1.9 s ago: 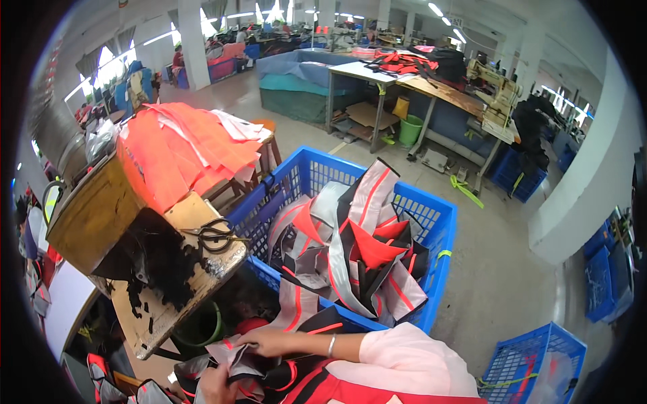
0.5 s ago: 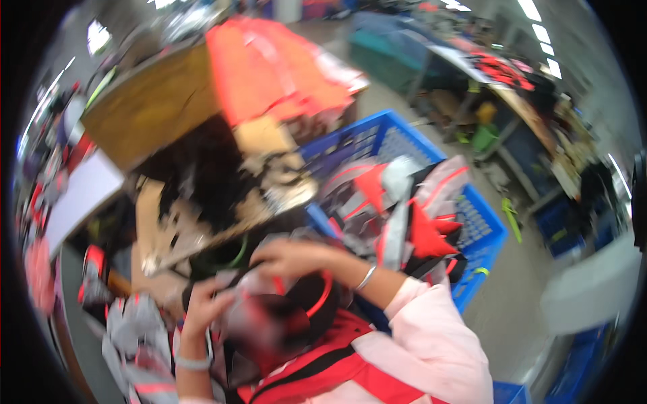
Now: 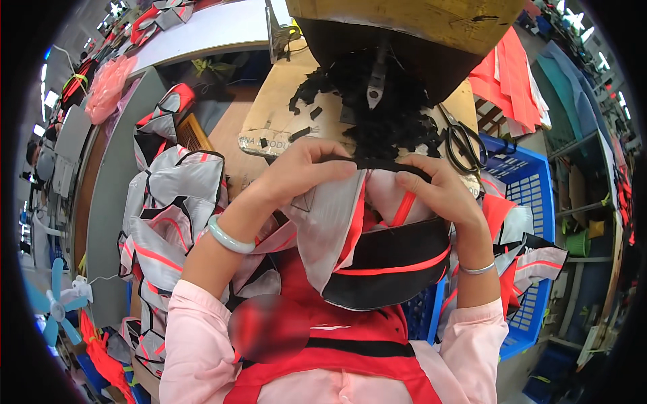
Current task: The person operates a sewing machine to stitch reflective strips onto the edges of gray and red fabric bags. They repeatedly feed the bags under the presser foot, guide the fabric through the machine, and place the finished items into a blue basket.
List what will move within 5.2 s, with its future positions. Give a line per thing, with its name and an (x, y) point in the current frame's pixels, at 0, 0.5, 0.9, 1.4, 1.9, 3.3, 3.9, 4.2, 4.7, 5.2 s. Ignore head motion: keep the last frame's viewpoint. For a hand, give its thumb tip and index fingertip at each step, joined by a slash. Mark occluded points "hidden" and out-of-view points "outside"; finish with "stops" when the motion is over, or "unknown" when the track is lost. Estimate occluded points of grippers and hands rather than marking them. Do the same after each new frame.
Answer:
gray and black fabric panel with red stripe: (394, 247) (399, 221) (401, 215) (401, 219) (402, 256) (444, 268) (484, 269) stops
gray, red and black fabric panel: (329, 222) (330, 193) (330, 181) (329, 178) (330, 211) (424, 309) (453, 303) (428, 308) (370, 269) (372, 287)
gray and red fabric panel: hidden hidden hidden hidden hidden hidden hidden hidden (313, 290) (309, 327)
chain of gray and red fabric panels: (172, 222) (172, 222) (172, 222) (172, 222) (172, 222) (172, 222) (172, 222) (172, 222) (191, 274) (193, 263)
left hand: (351, 171)/(352, 171) (362, 131)/(358, 131) (355, 119)/(353, 118) (354, 108)/(355, 108) (347, 161)/(355, 153) (366, 295)/(371, 286) (412, 323)/(416, 316) (407, 351)/(402, 346) (411, 355)/(416, 343) (331, 337)/(341, 318)
right hand: (403, 179)/(397, 168) (408, 144)/(406, 137) (401, 132)/(402, 126) (403, 124)/(401, 118) (435, 200)/(432, 188) (452, 272)/(459, 267) (483, 282)/(481, 280) (400, 282)/(405, 277) (360, 299)/(347, 278) (353, 356)/(346, 331)

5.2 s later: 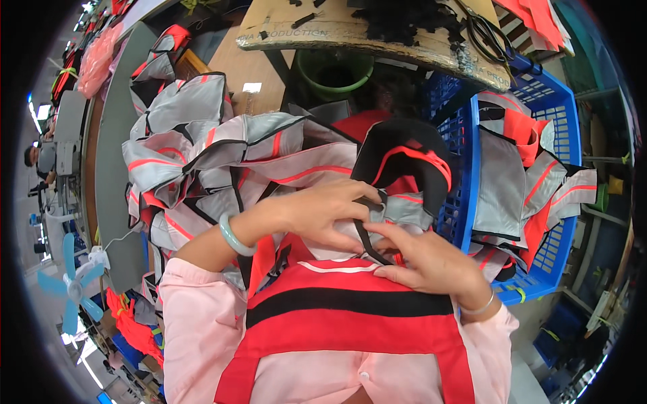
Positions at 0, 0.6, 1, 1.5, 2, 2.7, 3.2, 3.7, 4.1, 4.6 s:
gray, red and black fabric panel: (402, 177) (394, 145) (400, 134) (407, 88) (401, 83) (425, 123) (437, 196) (507, 180) stops
gray and red fabric panel: (329, 237) (326, 170) (318, 133) (317, 74) (314, 68) (335, 94) (415, 159) (429, 220) (413, 223) (381, 124)
gray and red fabric panel: hidden hidden hidden hidden hidden hidden hidden (398, 201) (386, 170) (345, 66)
chain of gray and red fabric panels: (192, 177) (173, 85) (173, 85) (173, 85) (173, 85) (173, 85) (187, 126) (198, 165) (184, 156) (170, 126)
left hand: (354, 250)/(366, 224) (371, 128)/(371, 120) (376, 83)/(374, 79) (376, 12)/(373, 13) (367, 1)/(361, 0) (374, 37)/(373, 41) (486, 150)/(477, 140) (398, 187)/(406, 174) (409, 170)/(399, 136) (356, 50)/(343, 40)
right hand: (382, 271)/(373, 238) (391, 114)/(390, 113) (416, 92)/(409, 81) (408, 20)/(408, 23) (406, 4)/(404, 12) (464, 75)/(459, 71) (408, 159)/(418, 142) (421, 199)/(423, 197) (453, 166)/(458, 153) (405, 42)/(406, 43)

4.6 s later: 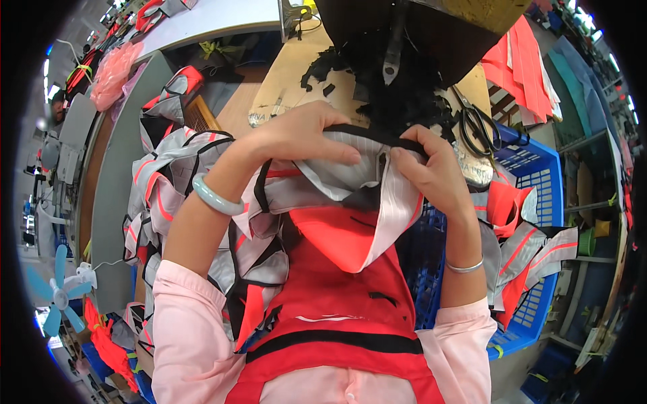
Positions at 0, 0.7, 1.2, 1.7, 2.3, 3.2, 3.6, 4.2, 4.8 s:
gray and red fabric panel: (369, 227) (365, 185) (367, 184) (424, 235) hidden hidden hidden hidden hidden
gray and red fabric panel: (344, 172) (342, 116) (348, 111) (340, 225) (425, 285) (414, 178) (416, 167) (437, 171) (453, 271)
gray and red zippered fabric panel: hidden hidden hidden (293, 247) (344, 270) (336, 197) (339, 189) (339, 193) (356, 267)
chain of gray and red fabric panels: (182, 197) (182, 197) (182, 197) (200, 199) (202, 218) (211, 165) (211, 165) (211, 165) (198, 209)
left hand: (355, 160)/(345, 143) (359, 109)/(352, 98) (361, 98)/(355, 84) (424, 213)/(396, 211) (362, 258)/(373, 244) (366, 115)/(348, 108) (365, 104)/(348, 95) (350, 105)/(337, 96) (415, 215)/(395, 213)
right hand: (399, 152)/(399, 149) (394, 103)/(393, 105) (404, 92)/(403, 96) (370, 254)/(364, 229) (396, 255)/(402, 248) (407, 111)/(407, 119) (404, 98)/(402, 102) (441, 114)/(441, 122) (379, 251)/(366, 220)

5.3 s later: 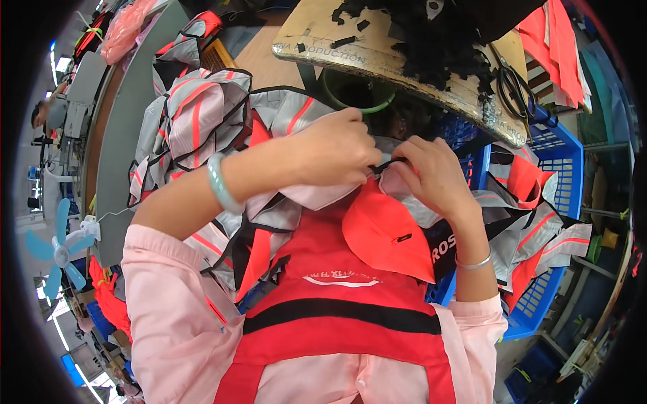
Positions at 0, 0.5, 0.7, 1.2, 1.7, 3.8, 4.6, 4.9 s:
gray and red zippered fabric panel: (392, 222) (398, 224) (432, 252) (473, 213) (457, 191) (520, 278) (531, 258) (517, 251)
gray fabric panel with red stripe: (313, 192) (286, 195) (308, 226) (340, 204) (336, 170) (343, 157) (383, 227) (363, 224)
chain of gray and red fabric panels: (207, 151) (201, 150) (196, 143) (215, 136) (244, 114) stops
left hand: (365, 178)/(358, 163) (327, 167)/(330, 163) (372, 203)/(381, 195) (409, 180)/(414, 171) (397, 116)/(399, 105) (381, 97)/(379, 94) (410, 191)/(414, 183) (390, 190)/(395, 181)
right hand: (403, 167)/(401, 161) (345, 196)/(344, 188) (402, 206)/(405, 214) (398, 193)/(434, 154) (441, 141)/(437, 133) (596, 332)/(603, 315) (574, 218)/(583, 195) (437, 228)/(461, 208)

